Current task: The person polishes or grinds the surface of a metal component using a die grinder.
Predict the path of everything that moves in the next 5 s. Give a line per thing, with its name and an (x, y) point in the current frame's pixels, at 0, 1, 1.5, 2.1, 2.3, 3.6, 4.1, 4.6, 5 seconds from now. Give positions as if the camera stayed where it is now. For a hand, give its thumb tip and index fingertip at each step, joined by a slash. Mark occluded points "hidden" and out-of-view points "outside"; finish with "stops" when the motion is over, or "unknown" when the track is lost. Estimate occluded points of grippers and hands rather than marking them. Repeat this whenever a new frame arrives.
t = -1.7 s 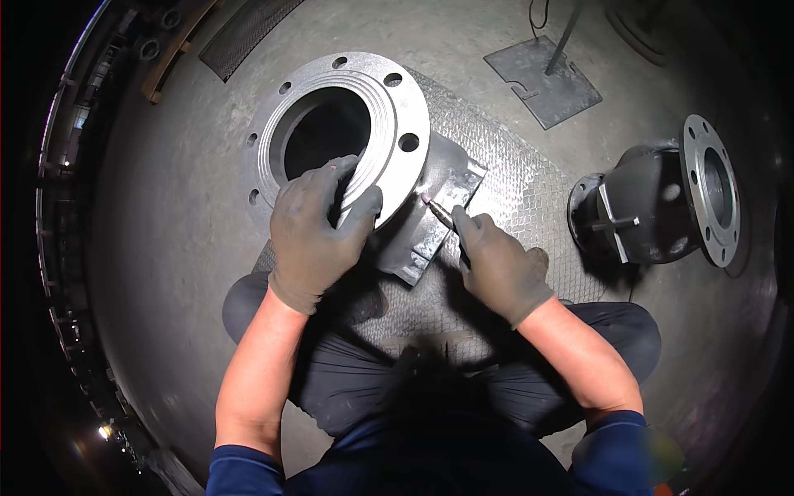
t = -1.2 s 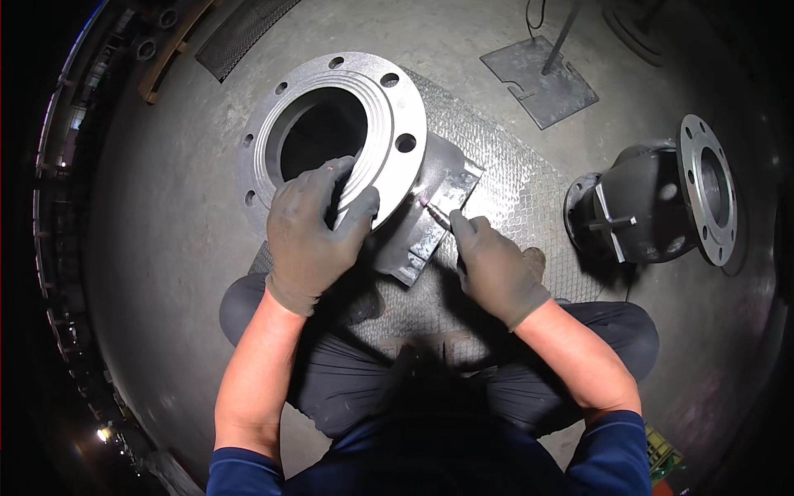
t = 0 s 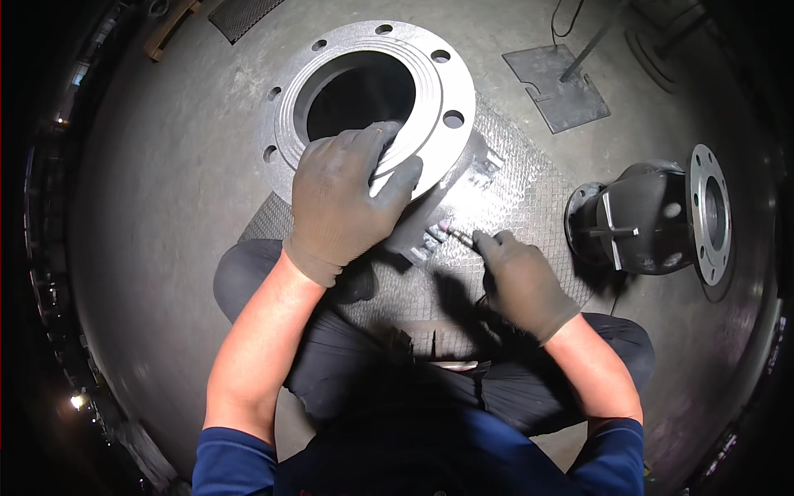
gray flanged valve body casting: (403, 149) (394, 151) (396, 153) (397, 149) (399, 151) (387, 153) stops
die grinder with pink bit: (473, 243) (471, 244) (486, 240) (488, 247) (486, 251) (451, 272) (454, 272) (457, 273) (456, 265)
right hand: (493, 278)/(485, 250) (487, 278)/(483, 254) (504, 268)/(496, 244) (505, 266)/(491, 239) (497, 274)/(485, 246) (453, 284)/(446, 263) (454, 280)/(446, 259) (461, 285)/(455, 268) (460, 282)/(453, 267)

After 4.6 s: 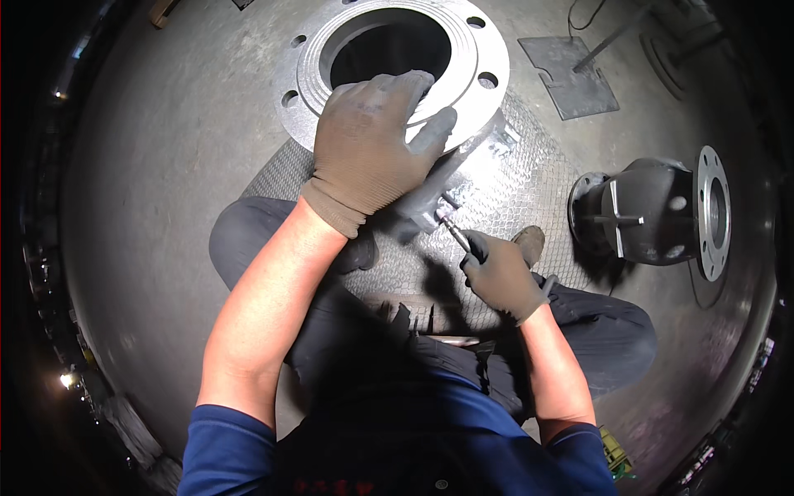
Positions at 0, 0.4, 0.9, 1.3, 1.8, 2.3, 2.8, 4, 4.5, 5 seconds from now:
gray flanged valve body casting: (416, 108) (415, 109) (416, 109) (414, 109) (414, 110) (413, 111) (411, 111) (411, 108) (417, 110) (436, 112)
die grinder with pink bit: (466, 244) (466, 236) (466, 247) (460, 250) (460, 251) (462, 251) (457, 245) (471, 240) (488, 231) (513, 189)
left hand: (442, 120)/(426, 85) (442, 119)/(428, 85) (442, 119)/(427, 84) (445, 120)/(430, 84) (444, 119)/(429, 83) (445, 116)/(429, 84) (444, 115)/(430, 80) (443, 116)/(428, 81) (440, 116)/(428, 81) (393, 179)/(417, 77)
right hand: (470, 257)/(464, 239) (469, 253)/(462, 238) (470, 263)/(465, 245) (463, 264)/(458, 248) (462, 267)/(459, 253) (463, 269)/(463, 258) (458, 267)/(456, 256) (472, 263)/(469, 237) (491, 253)/(481, 227) (494, 187)/(490, 191)

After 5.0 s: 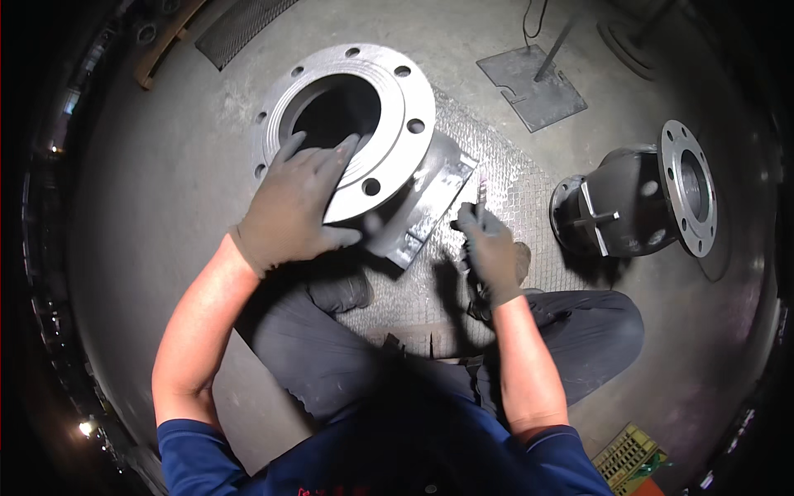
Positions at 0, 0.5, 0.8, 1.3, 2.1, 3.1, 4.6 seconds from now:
gray flanged valve body casting: (382, 161) (391, 147) (399, 144) (404, 147) (272, 170) (253, 166) (247, 173)
die grinder with pink bit: (480, 212) (485, 168) (494, 159) (484, 161) (341, 128) (300, 193) (303, 190)
left hand: (356, 227)/(358, 135) (401, 213)/(379, 126) (417, 211)/(393, 121) (461, 117)/(449, 109) (220, 110)/(212, 110) (273, 199)/(221, 156) (276, 203)/(219, 166)
right hand: (459, 215)/(460, 218) (463, 176)/(466, 177) (480, 154)/(471, 170) (467, 163)/(464, 170) (318, 168)/(347, 151) (315, 222)/(291, 170) (304, 215)/(296, 174)

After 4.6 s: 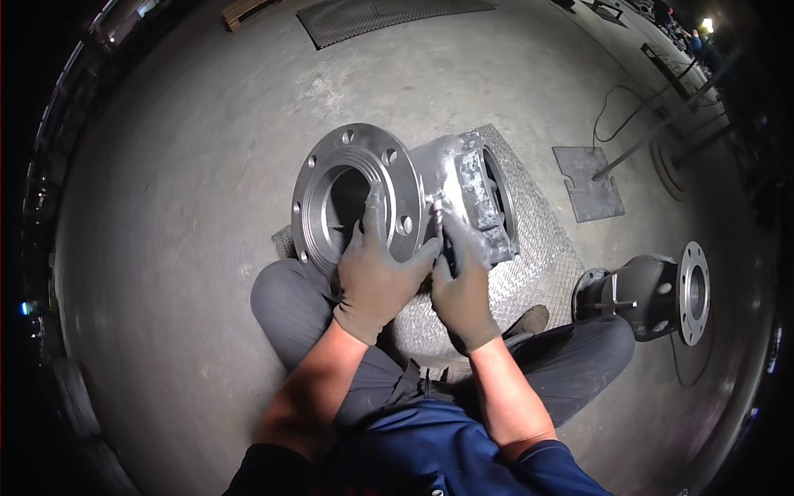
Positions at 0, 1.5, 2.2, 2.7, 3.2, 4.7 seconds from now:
gray flanged valve body casting: (409, 208) (433, 223) (433, 224) (434, 225) (432, 225) (445, 218)
die grinder with pink bit: (444, 238) (511, 250) (508, 232) (524, 216) (521, 229) (568, 241)
left hand: (432, 247)/(376, 186) (424, 225)/(378, 174) (421, 226)/(384, 175) (415, 227)/(377, 170) (412, 224)/(369, 165) (395, 215)/(361, 160)
right hand: (438, 260)/(442, 222) (517, 272)/(503, 236) (519, 253)/(500, 225) (546, 233)/(526, 218) (541, 243)/(518, 226) (569, 260)/(564, 236)

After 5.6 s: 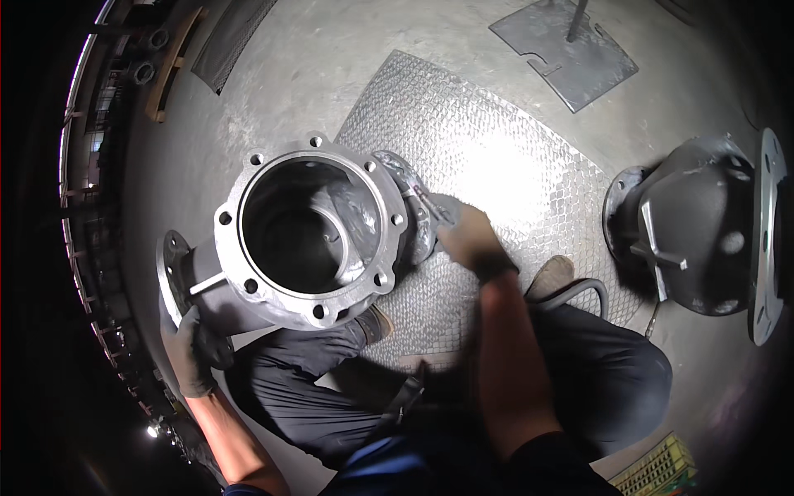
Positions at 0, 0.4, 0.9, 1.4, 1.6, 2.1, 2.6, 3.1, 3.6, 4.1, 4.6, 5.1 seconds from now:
die grinder with pink bit: (434, 208) (427, 191) (425, 202) (417, 196) (425, 208) (421, 227) (422, 242) (427, 225) (425, 198) (400, 184) (418, 180) (430, 193)
right hand: (440, 223)/(430, 205) (433, 202)/(432, 199) (427, 223)/(430, 220) (434, 208)/(434, 207) (437, 224)/(436, 223) (420, 245)/(431, 219) (421, 255)/(429, 229) (426, 240)/(431, 216) (427, 214)/(425, 209) (428, 185)/(428, 182) (441, 180)/(441, 177) (454, 191)/(454, 191)

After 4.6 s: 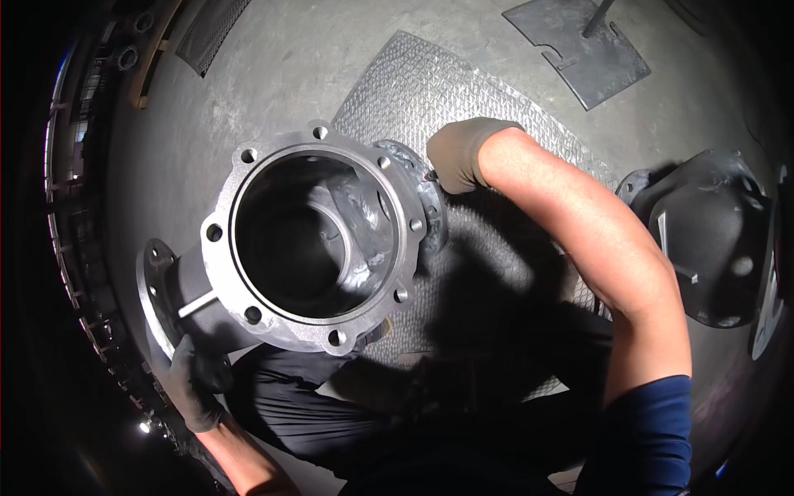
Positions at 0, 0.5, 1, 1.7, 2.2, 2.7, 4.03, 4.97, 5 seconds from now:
gray flanged valve body casting: (300, 246) (302, 247) (303, 244) (302, 243) (302, 243) (303, 241) (281, 247) stops
die grinder with pink bit: (432, 176) (444, 191) (454, 194) (486, 195) (464, 207) (452, 187) (451, 192) (436, 207) (436, 204)
left hand: (180, 334)/(155, 300) (185, 339)/(163, 300) (188, 338)/(168, 300) (186, 334)/(170, 296) (184, 326)/(159, 291) (186, 332)/(167, 293) (166, 295)/(159, 264) stops
right hand: (458, 178)/(455, 173) (472, 191)/(470, 190) (479, 214)/(477, 212) (499, 214)/(479, 202) (477, 220)/(469, 215) (459, 200)/(454, 191) (473, 207)/(451, 191) (442, 220)/(435, 195) (441, 220)/(434, 196)

